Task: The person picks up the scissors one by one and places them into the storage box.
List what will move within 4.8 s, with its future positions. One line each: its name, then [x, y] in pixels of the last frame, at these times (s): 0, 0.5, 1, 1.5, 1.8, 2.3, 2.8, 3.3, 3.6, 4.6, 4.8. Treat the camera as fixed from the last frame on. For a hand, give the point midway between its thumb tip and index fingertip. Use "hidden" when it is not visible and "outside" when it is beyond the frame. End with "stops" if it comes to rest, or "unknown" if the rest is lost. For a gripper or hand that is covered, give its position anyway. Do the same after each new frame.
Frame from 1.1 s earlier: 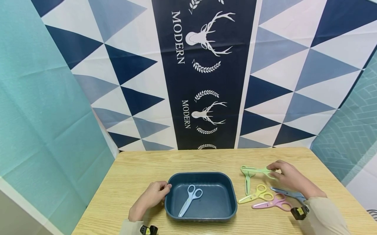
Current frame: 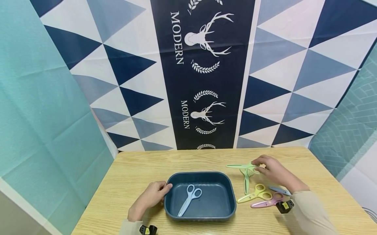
light green scissors: [247, 166] [241, 166] [234, 166] [229, 170] [227, 170] [224, 171] [222, 172] [218, 173] [214, 174] [207, 176] [205, 177]
right hand: [259, 167] [253, 166] [247, 167] [241, 170] [240, 170] [237, 170] [234, 172] [230, 172] [226, 173] [220, 175] [218, 177]

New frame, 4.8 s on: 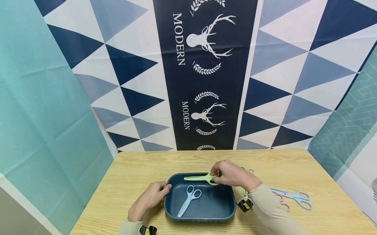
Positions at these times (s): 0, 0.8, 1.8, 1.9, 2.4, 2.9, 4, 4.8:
light green scissors: [204, 178] [197, 184] [193, 187] [193, 187] [192, 190] [191, 193] [193, 197] [192, 197]
right hand: [218, 178] [211, 184] [206, 187] [206, 186] [205, 189] [204, 192] [206, 198] [202, 188]

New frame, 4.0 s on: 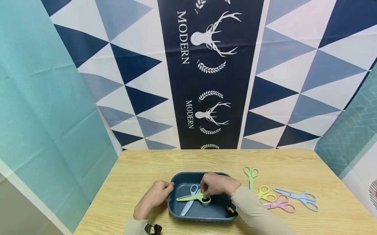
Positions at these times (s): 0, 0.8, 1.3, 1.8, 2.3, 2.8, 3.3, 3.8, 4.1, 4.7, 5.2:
right hand: [210, 197] [206, 187] [206, 182] [209, 179] [214, 174] [219, 171] [227, 167] [234, 164] [237, 164] [245, 164] [249, 164]

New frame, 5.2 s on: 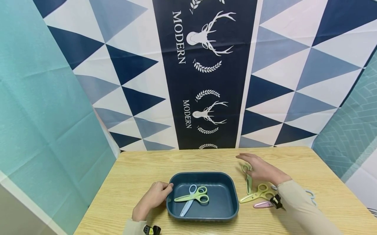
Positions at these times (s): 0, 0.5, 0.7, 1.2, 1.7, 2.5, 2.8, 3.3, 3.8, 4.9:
light green scissors: [249, 180] [248, 177] [248, 177] [249, 177] [248, 176] [246, 173] [245, 173] [244, 173] [243, 172] [243, 170]
right hand: [247, 163] [248, 164] [250, 167] [252, 170] stops

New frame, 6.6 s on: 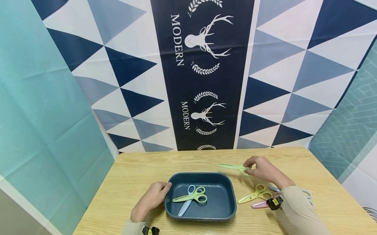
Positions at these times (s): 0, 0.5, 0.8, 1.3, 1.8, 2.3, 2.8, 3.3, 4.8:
light green scissors: [239, 168] [235, 168] [233, 168] [228, 167] [225, 167] [222, 168] [218, 169] [215, 170] [204, 174]
right hand: [250, 170] [246, 170] [244, 170] [240, 169] [236, 170] [234, 170] [230, 171] [227, 171] [215, 174]

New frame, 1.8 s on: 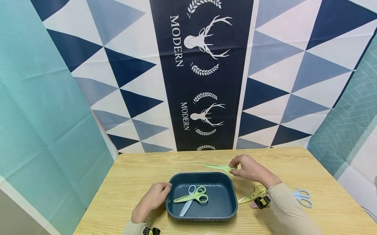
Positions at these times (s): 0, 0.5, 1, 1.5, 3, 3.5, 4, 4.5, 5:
light green scissors: [224, 168] [221, 168] [218, 169] [214, 170] [203, 174] [202, 176] [200, 178] [198, 179] [196, 182]
right hand: [236, 170] [233, 171] [230, 171] [227, 172] [215, 175] [213, 178] [211, 179] [210, 181] [208, 184]

